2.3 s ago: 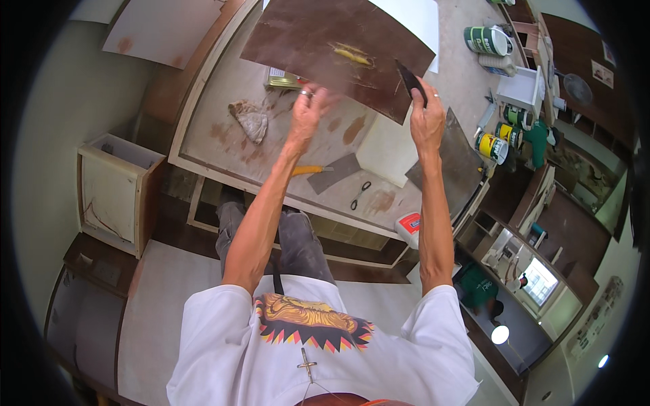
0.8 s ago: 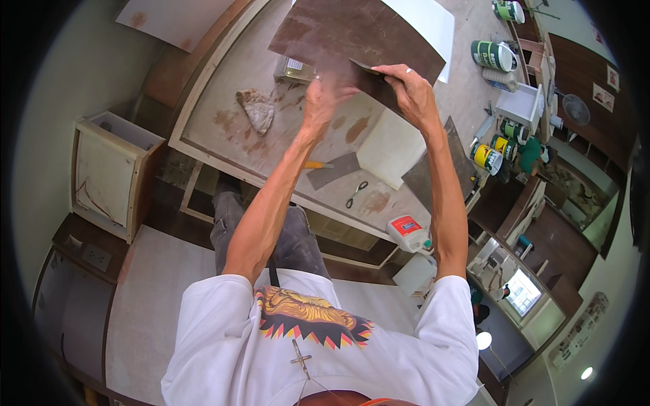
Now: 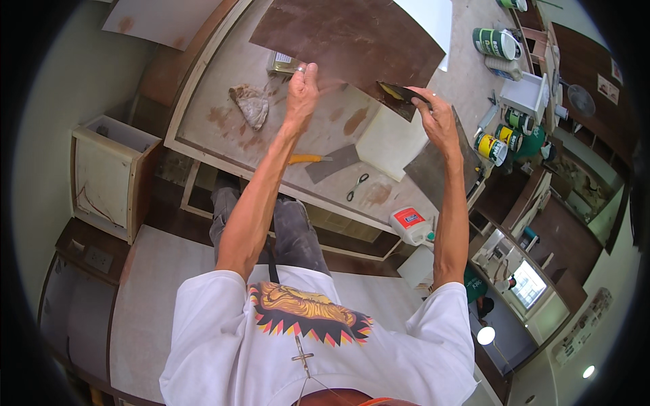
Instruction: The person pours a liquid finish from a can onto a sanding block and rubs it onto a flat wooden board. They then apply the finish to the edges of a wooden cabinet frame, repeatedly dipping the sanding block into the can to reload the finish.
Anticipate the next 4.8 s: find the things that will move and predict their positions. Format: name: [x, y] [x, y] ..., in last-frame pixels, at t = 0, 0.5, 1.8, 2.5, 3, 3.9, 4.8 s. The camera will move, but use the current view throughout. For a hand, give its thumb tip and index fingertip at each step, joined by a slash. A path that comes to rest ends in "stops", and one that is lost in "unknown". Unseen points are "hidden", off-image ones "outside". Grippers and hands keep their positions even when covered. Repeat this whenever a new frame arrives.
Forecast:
brown laminate board: [350, 46] [354, 45] [350, 43] [360, 47] [357, 39] [351, 37] [346, 29]
dark flat scraper: [400, 93] [387, 107] [344, 31] [355, 100] [338, 54] [323, 25] [275, 44]
left hand: [314, 63]/[322, 71] [315, 63]/[322, 72] [311, 69]/[322, 72] [317, 74]/[326, 79] [317, 76]/[324, 77] [315, 73]/[322, 71] [303, 72]/[309, 71]
right hand: [416, 99]/[408, 88] [405, 116]/[396, 105] [369, 39]/[356, 27] [379, 107]/[365, 96] [370, 55]/[355, 42] [338, 30]/[329, 18] [297, 36]/[277, 31]

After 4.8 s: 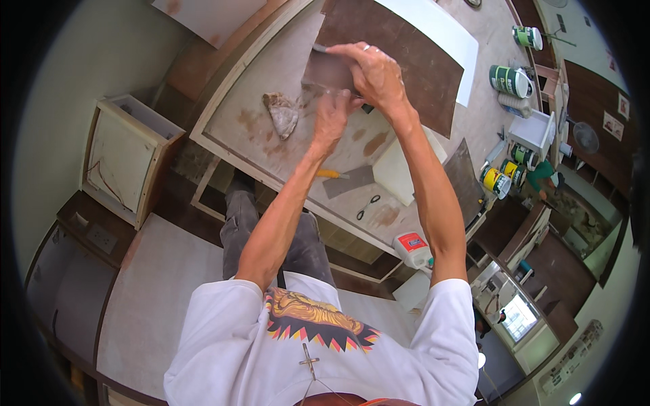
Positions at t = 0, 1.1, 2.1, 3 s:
dark flat scraper: [330, 61] [393, 80] [378, 84] [336, 88]
left hand: [347, 91]/[351, 91] [359, 95]/[355, 79] [321, 50]/[340, 63] [326, 54]/[340, 60]
right hand: [350, 58]/[333, 49] [402, 95]/[393, 80] [390, 98]/[386, 81] [359, 104]/[339, 89]

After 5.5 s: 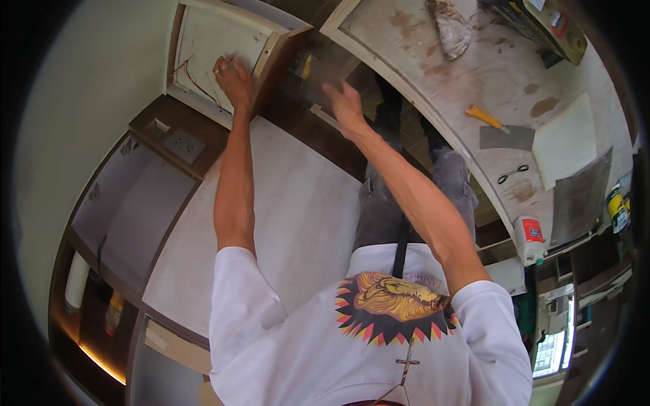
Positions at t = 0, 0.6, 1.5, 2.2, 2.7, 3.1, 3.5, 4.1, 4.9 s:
dark flat scraper: [318, 77] [275, 74] [291, 59] [288, 57] [284, 56] [291, 61] [287, 60] [285, 60] [313, 61]
left hand: [237, 61]/[232, 57] [234, 67]/[232, 60] [231, 69]/[231, 60] [231, 71]/[231, 60] [231, 70]/[232, 60] [231, 70]/[231, 60] [231, 68]/[231, 57] [230, 71]/[230, 60] [224, 71]/[223, 61]
right hand: [324, 83]/[325, 72] [279, 80]/[285, 65] [295, 63]/[299, 53] [293, 60]/[297, 50] [284, 62]/[290, 49] [295, 68]/[300, 56] [288, 62]/[293, 52] [285, 66]/[289, 56] [316, 66]/[319, 60]

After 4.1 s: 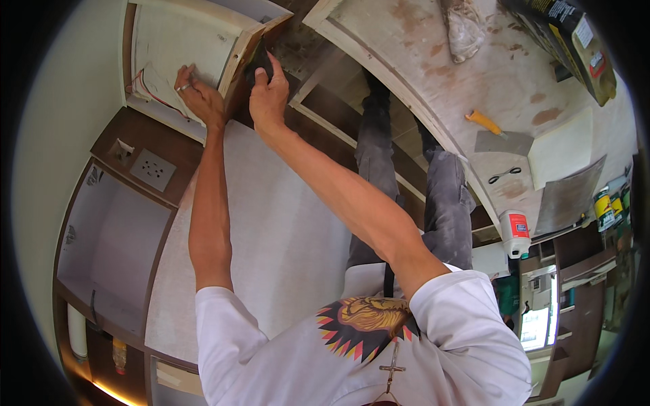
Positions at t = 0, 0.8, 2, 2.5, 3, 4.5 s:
dark flat scraper: [259, 63] [293, 59] [286, 42] [284, 44] [280, 38] [275, 46]
left hand: [195, 80]/[193, 66] [187, 81]/[185, 68] [180, 81]/[175, 69] [181, 82]/[176, 70] [182, 85]/[178, 71] [185, 85]/[182, 70]
right hand: [259, 72]/[264, 57] [297, 66]/[300, 57] [293, 45]/[296, 35] [285, 49]/[290, 38] [282, 41]/[286, 26] [278, 50]/[280, 38]

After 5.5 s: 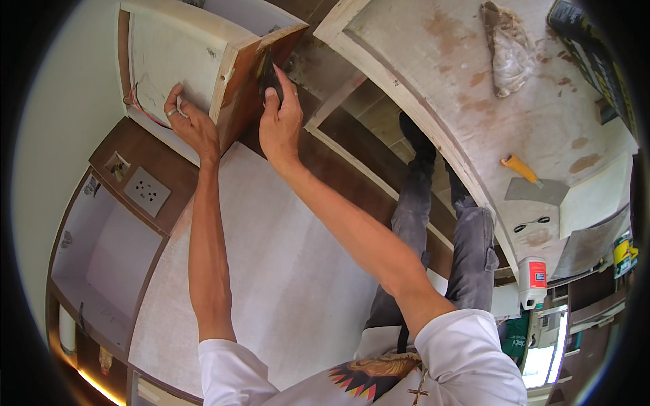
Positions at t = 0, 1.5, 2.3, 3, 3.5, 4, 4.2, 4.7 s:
dark flat scraper: [268, 77] [275, 76] [277, 71] [252, 86] [275, 106] [247, 111] [261, 103] [229, 133]
left hand: [181, 103]/[179, 87] [185, 101]/[181, 83] [191, 101]/[188, 83] [190, 102]/[187, 83] [189, 98]/[185, 81] [184, 121]/[180, 108] stops
right hand: [273, 89]/[276, 68] [283, 83]/[284, 57] [284, 81]/[291, 50] [251, 93]/[262, 66] [281, 110]/[285, 88] [250, 121]/[254, 95] [263, 111]/[272, 88] [224, 137]/[236, 108]

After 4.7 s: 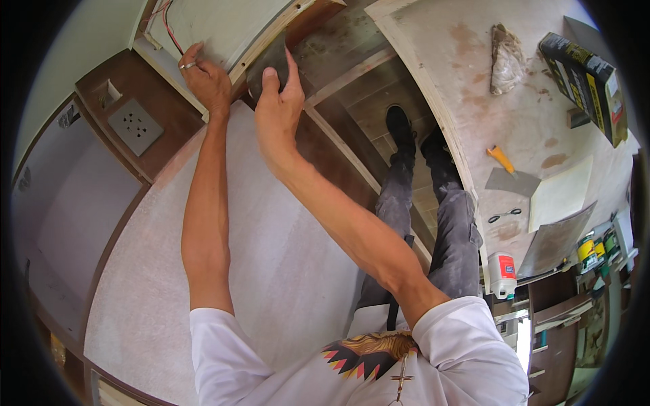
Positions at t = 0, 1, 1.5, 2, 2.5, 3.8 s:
dark flat scraper: [268, 67] [298, 57] [301, 54] [300, 44] [305, 44] [283, 66]
left hand: [200, 61]/[201, 44] [191, 66]/[191, 49] [187, 71]/[187, 54] [187, 66]/[182, 56] [184, 70]/[186, 55] [194, 70]/[196, 51]
right hand: [267, 66]/[280, 47] [300, 61]/[306, 54] [305, 59]/[311, 54] [298, 48]/[303, 41] [308, 46]/[311, 40] [292, 78]/[293, 64]

